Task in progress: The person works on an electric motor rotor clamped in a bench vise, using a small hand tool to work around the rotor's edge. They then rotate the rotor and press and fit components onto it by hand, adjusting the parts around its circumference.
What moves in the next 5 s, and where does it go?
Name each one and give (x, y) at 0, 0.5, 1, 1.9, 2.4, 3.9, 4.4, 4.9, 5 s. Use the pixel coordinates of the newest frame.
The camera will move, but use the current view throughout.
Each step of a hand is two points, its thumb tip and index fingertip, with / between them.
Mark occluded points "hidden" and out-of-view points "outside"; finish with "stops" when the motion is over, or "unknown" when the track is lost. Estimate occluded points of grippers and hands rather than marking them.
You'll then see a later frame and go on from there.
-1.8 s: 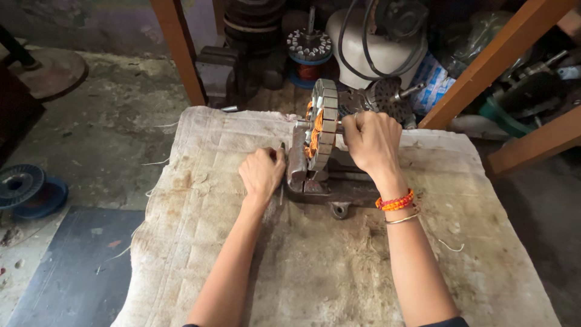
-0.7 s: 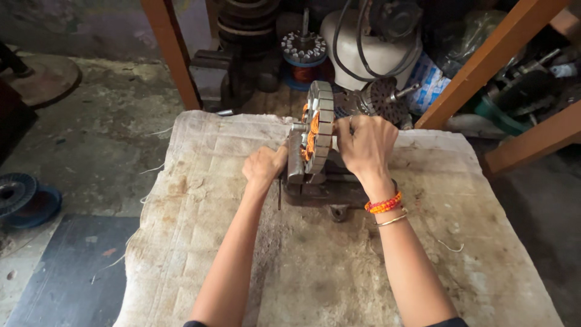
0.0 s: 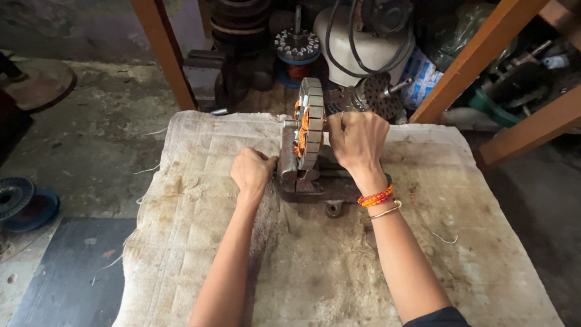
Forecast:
left hand: (275, 158)/(262, 160) (272, 155)/(263, 156) (272, 154)/(262, 147) (274, 195)/(257, 181) (265, 161)/(263, 172) (266, 159)/(260, 169) (270, 154)/(264, 164) (273, 154)/(260, 160) (272, 155)/(260, 159)
right hand: (334, 111)/(342, 132) (333, 110)/(343, 131) (334, 111)/(343, 132) (332, 111)/(337, 131) (331, 111)/(335, 128) (327, 115)/(328, 126) (331, 114)/(336, 130) (331, 114)/(338, 134) (336, 114)/(343, 135)

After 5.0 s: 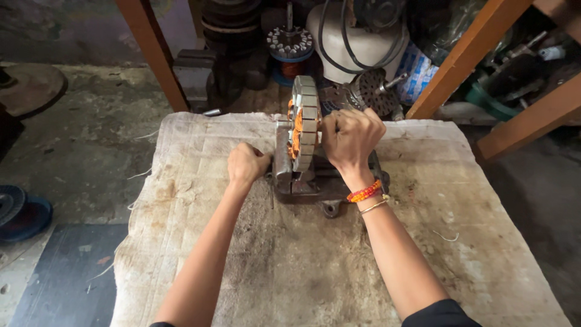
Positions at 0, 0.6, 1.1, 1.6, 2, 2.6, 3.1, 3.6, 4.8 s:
left hand: (269, 155)/(257, 159) (273, 155)/(263, 161) (270, 153)/(261, 157) (268, 152)/(264, 154) (288, 154)/(285, 104) (292, 151)/(284, 104) (292, 140)/(280, 95) (293, 129)/(281, 91) (266, 119)/(263, 134)

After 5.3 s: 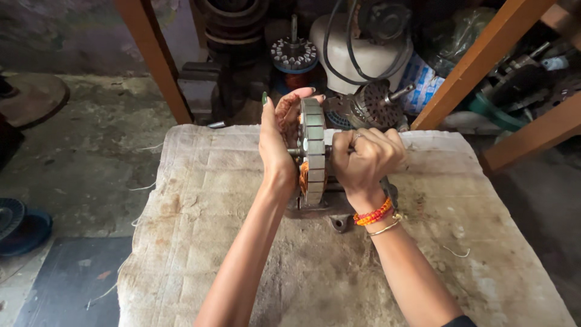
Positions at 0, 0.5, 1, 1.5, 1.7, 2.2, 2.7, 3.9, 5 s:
motor rotor with copper windings and shaft: (312, 151) (316, 141) stops
thin metal vise handle rod: (275, 192) (276, 191) (277, 189) (276, 182) (276, 183) (276, 185) (273, 185) (273, 186) (273, 180)
left hand: (267, 100)/(308, 92) (268, 99)/(302, 97) (277, 164)/(269, 164) (278, 163)/(268, 165) (276, 163)/(269, 160) (277, 166)/(272, 163) (276, 164)/(272, 161) (272, 166)/(267, 160) (276, 159)/(262, 163)
right hand: (349, 128)/(355, 155) (345, 120)/(349, 141) (341, 115)/(347, 137) (255, 231)/(260, 228) (254, 230)/(258, 227) (254, 230)/(271, 236) (252, 224)/(267, 231) (274, 221)/(275, 216) (273, 216)/(307, 170)

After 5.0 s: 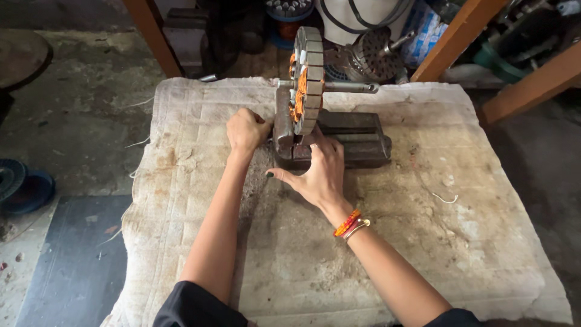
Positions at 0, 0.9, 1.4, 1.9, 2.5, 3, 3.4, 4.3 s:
left hand: (273, 119)/(259, 124) (270, 118)/(258, 125) (267, 121)/(257, 123) (272, 122)/(260, 126) (267, 119)/(264, 118) (269, 124)/(269, 133) (221, 103)/(250, 107) (299, 151)/(279, 77)
right hand: (270, 174)/(304, 128) (272, 174)/(301, 125) (271, 175)/(299, 125) (272, 176)/(305, 124) (276, 177)/(274, 167) (273, 174)/(273, 167) (213, 137)/(218, 103) (231, 154)/(237, 141)

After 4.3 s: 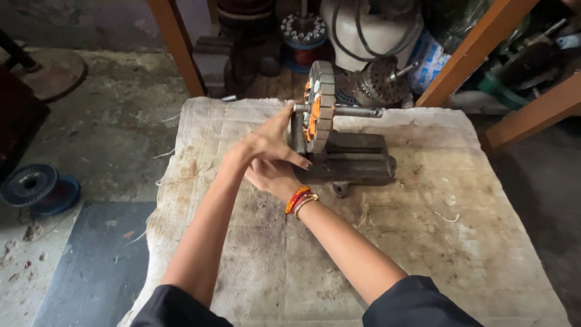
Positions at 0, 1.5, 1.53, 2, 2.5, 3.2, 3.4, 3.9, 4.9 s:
left hand: (308, 168)/(292, 97) (295, 166)/(284, 102) (295, 166)/(284, 103) (295, 165)/(284, 102) (296, 166)/(285, 110) (257, 139)/(253, 122) (269, 160)/(272, 164) (283, 177)/(282, 171) (291, 192)/(284, 157)
right hand: (243, 168)/(249, 155) (228, 162)/(234, 136) (229, 161)/(235, 135) (241, 178)/(246, 155) (239, 179)/(242, 157) (288, 201)/(286, 192) (328, 187)/(331, 185) (318, 107)/(314, 109) (281, 145)/(283, 142)

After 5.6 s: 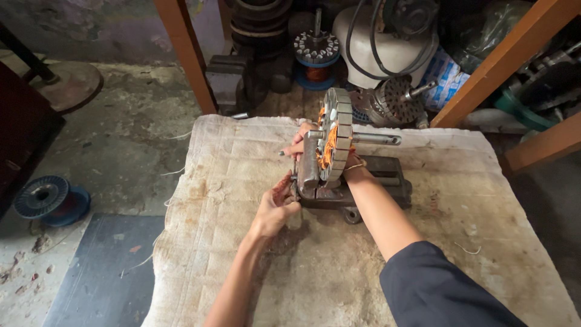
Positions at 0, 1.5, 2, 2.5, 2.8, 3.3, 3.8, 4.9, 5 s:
left hand: (299, 206)/(293, 171) (295, 209)/(291, 172) (302, 218)/(293, 172) (303, 216)/(293, 176) (304, 215)/(293, 175) (305, 214)/(285, 162) (296, 210)/(280, 157) (300, 208)/(287, 168) (299, 209)/(286, 167)
right hand: (284, 151)/(297, 145) (283, 148)/(302, 144) (286, 145)/(300, 144) (302, 145)/(304, 145) (311, 135)/(302, 145) (294, 156)/(293, 152) (306, 139)/(300, 143) (331, 120)/(312, 127) (332, 120)/(309, 130)

